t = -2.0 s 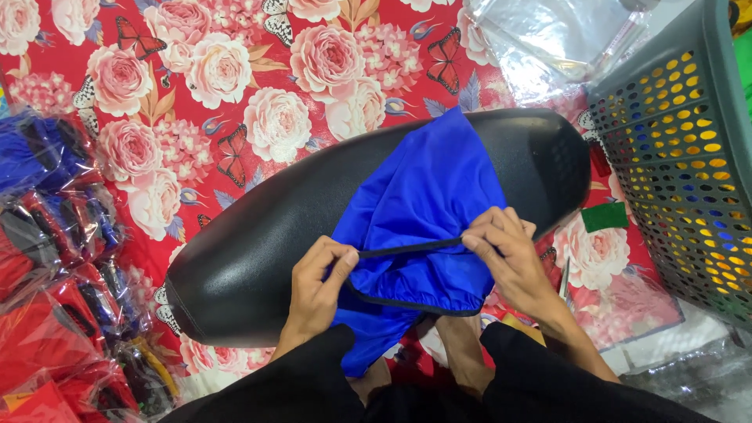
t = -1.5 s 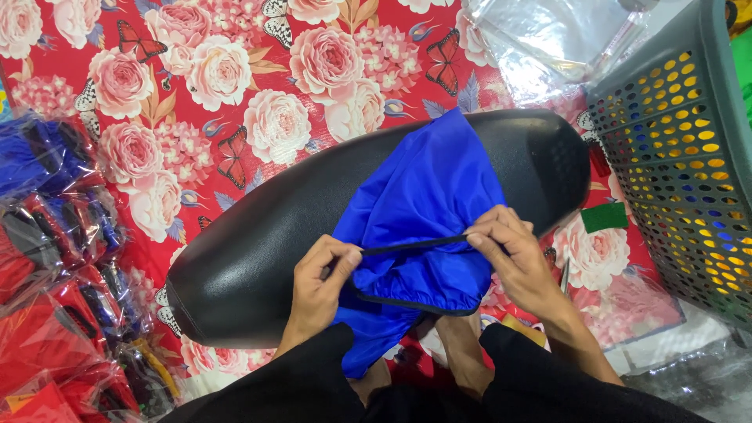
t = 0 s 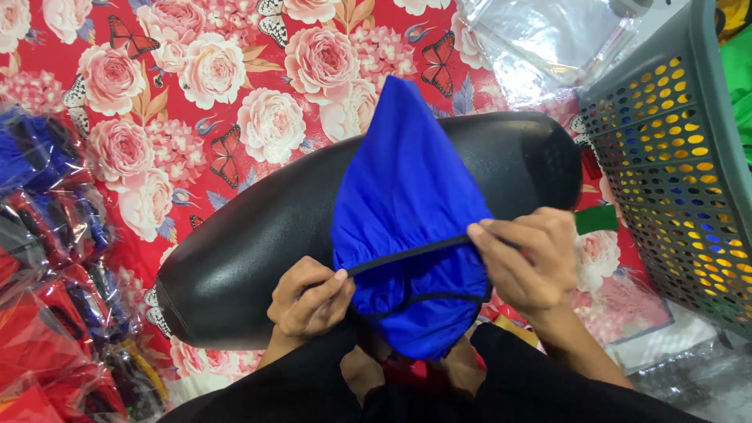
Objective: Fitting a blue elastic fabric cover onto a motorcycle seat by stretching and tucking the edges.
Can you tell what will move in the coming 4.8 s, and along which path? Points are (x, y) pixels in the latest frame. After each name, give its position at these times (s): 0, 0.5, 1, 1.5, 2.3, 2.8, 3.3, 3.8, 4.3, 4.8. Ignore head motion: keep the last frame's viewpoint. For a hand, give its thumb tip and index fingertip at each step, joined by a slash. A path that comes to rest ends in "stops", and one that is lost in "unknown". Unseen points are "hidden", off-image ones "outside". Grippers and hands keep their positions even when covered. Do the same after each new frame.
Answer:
blue fabric seat cover: (408, 229) (405, 234) (409, 228) (404, 241) (406, 238) (401, 242) (387, 234) stops
left hand: (345, 265)/(348, 274) (323, 271)/(330, 280) (336, 265)/(337, 271) (364, 267)/(369, 265) (345, 252)/(355, 258) (339, 269)/(347, 274) (393, 269)/(390, 276) (345, 264)/(347, 273) (324, 257)/(331, 268) (339, 257)/(341, 267)
right hand: (484, 233)/(470, 236) (483, 239)/(480, 252) (500, 219)/(498, 231) (446, 250)/(438, 253) (465, 234)/(461, 247) (466, 244)/(454, 254) (416, 276)/(412, 279) (483, 239)/(467, 247) (494, 217)/(490, 234) (460, 233)/(457, 238)

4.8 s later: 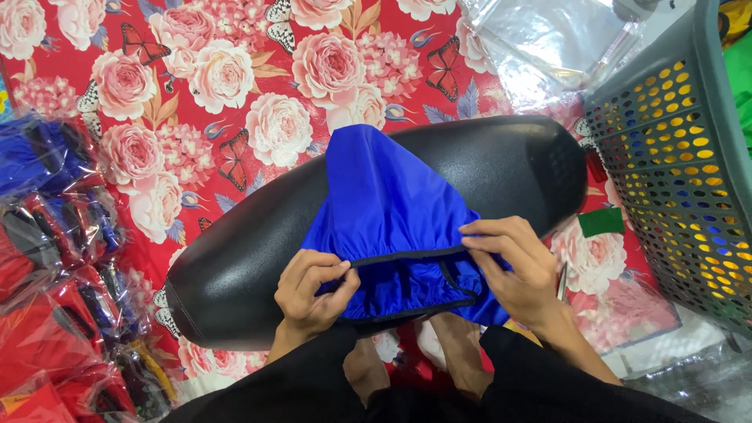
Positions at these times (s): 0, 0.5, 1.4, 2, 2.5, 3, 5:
blue fabric seat cover: (394, 237) (387, 233) (394, 243) (388, 238) (382, 224) (379, 222) (338, 361)
left hand: (346, 257)/(348, 267) (359, 265)/(353, 274) (339, 239)/(349, 266) (343, 256)/(348, 256) (411, 273)/(398, 251) (409, 249)/(406, 244) (259, 313)/(267, 298)
right hand: (468, 235)/(464, 240) (433, 248)/(413, 242) (459, 205)/(442, 238) (452, 241)/(433, 240) (422, 248)/(419, 258) (419, 236)/(432, 244) outside

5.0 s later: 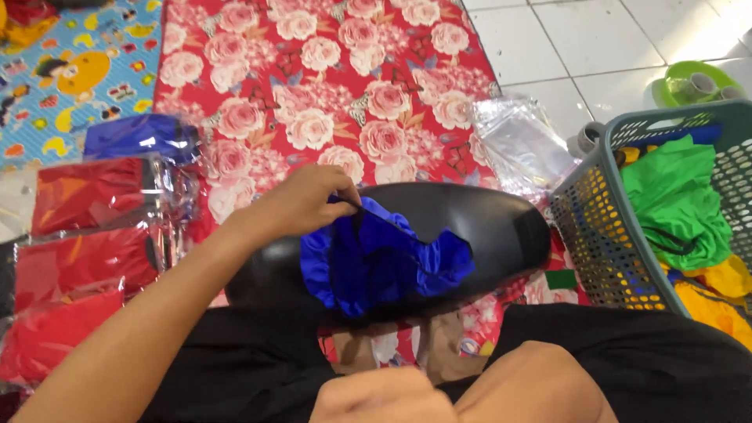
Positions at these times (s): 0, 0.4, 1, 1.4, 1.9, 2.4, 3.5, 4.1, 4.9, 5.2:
blue fabric seat cover: (376, 258) (370, 237) (409, 255) (415, 233) (415, 247) (418, 252) (417, 289) (424, 283) (413, 268) (411, 282)
left hand: (345, 209)/(351, 203) (363, 216)/(369, 208) (401, 246)/(396, 225) (379, 216)/(381, 203) (375, 228)/(373, 222) (351, 243)/(351, 251) (364, 248)/(368, 265) (345, 241)/(366, 256) (417, 263)/(410, 232) (396, 237)/(397, 228)
right hand: (299, 420)/outside (359, 312)/(342, 299) (443, 218)/(446, 221) (447, 224)/(460, 221) (461, 226)/(472, 225) (500, 234)/(509, 243) (453, 243)/(458, 261) (472, 222)/(481, 249) (438, 237)/(447, 238) (424, 243)/(433, 240)

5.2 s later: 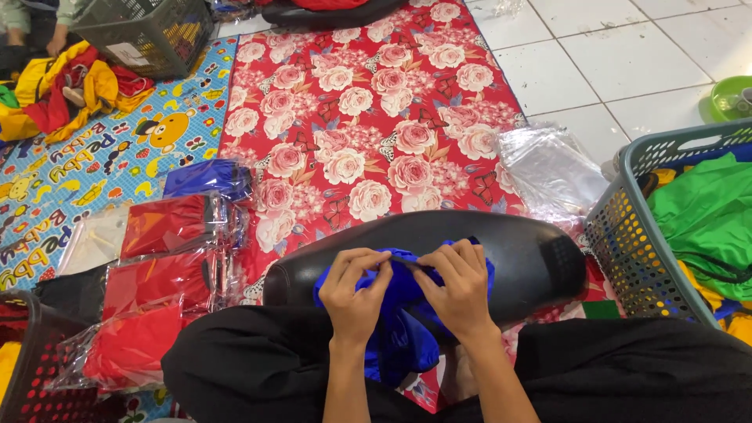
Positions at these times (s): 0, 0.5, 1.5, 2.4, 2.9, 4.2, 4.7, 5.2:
blue fabric seat cover: (399, 308) (397, 313) (424, 298) (426, 312) (419, 301) (415, 285) (417, 286) (414, 301)
left hand: (386, 263)/(383, 254) (356, 249)/(356, 243) (376, 261)/(375, 248) (355, 263)/(351, 281) (364, 259)/(367, 243) (357, 252)/(354, 259) (385, 260)/(384, 241) (375, 251)/(380, 259)
right hand: (417, 269)/(423, 265) (416, 274)/(412, 266) (475, 247)/(476, 238) (492, 247)/(482, 250) (462, 255)/(460, 240) (497, 239)/(503, 246) (479, 245)/(483, 229) (471, 246)/(463, 252)

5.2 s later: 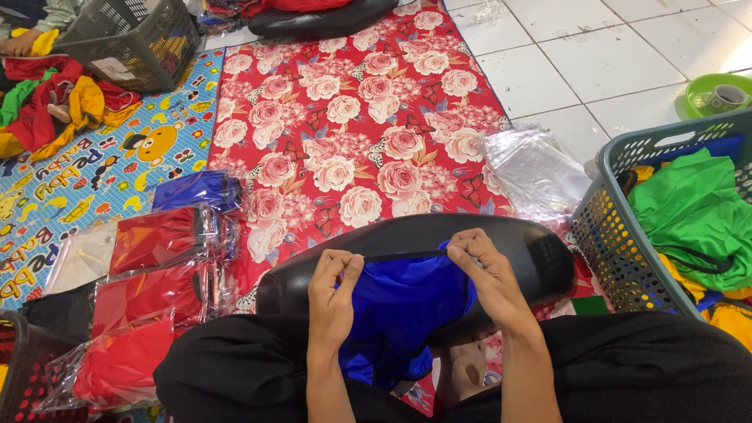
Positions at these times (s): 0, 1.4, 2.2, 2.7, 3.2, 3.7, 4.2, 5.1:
blue fabric seat cover: (399, 308) (403, 309) (405, 291) (406, 296) (403, 304) (400, 309) (401, 309) (405, 315)
left hand: (360, 260)/(365, 267) (405, 280)/(398, 265) (355, 263)/(350, 266) (341, 262)/(332, 261) (375, 263)/(374, 252) (348, 258)/(359, 260) (368, 259)/(369, 256) (394, 276)/(390, 268)
right hand: (453, 251)/(445, 258) (419, 268)/(421, 263) (479, 243)/(481, 244) (487, 236)/(495, 236) (445, 258)/(442, 246) (459, 244)/(460, 262) (448, 251)/(446, 258) (417, 267)/(422, 268)

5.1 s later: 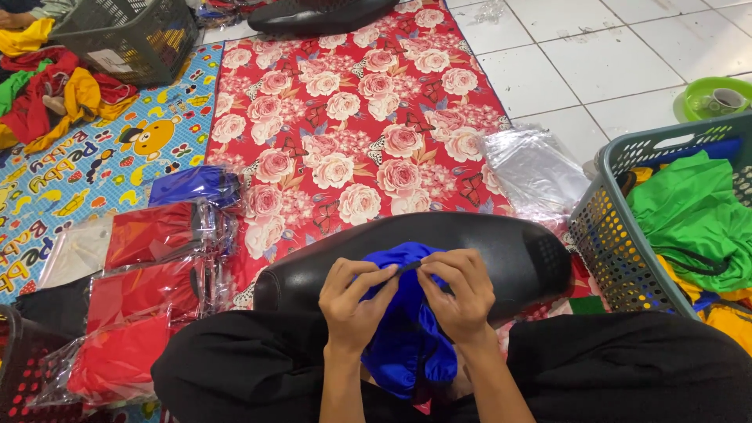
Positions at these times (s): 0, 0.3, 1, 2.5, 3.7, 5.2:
blue fabric seat cover: (407, 315) (406, 299) (429, 290) (417, 305) (422, 291) (425, 306)
left hand: (396, 275)/(393, 267) (371, 269)/(365, 276) (352, 268)/(346, 269) (376, 268)/(373, 253) (353, 259)/(348, 255) (384, 272)/(382, 265)
right hand: (419, 268)/(424, 268) (454, 252)/(454, 250) (497, 237)/(502, 234) (433, 267)/(431, 255) (462, 245)/(466, 250) (451, 260)/(449, 268)

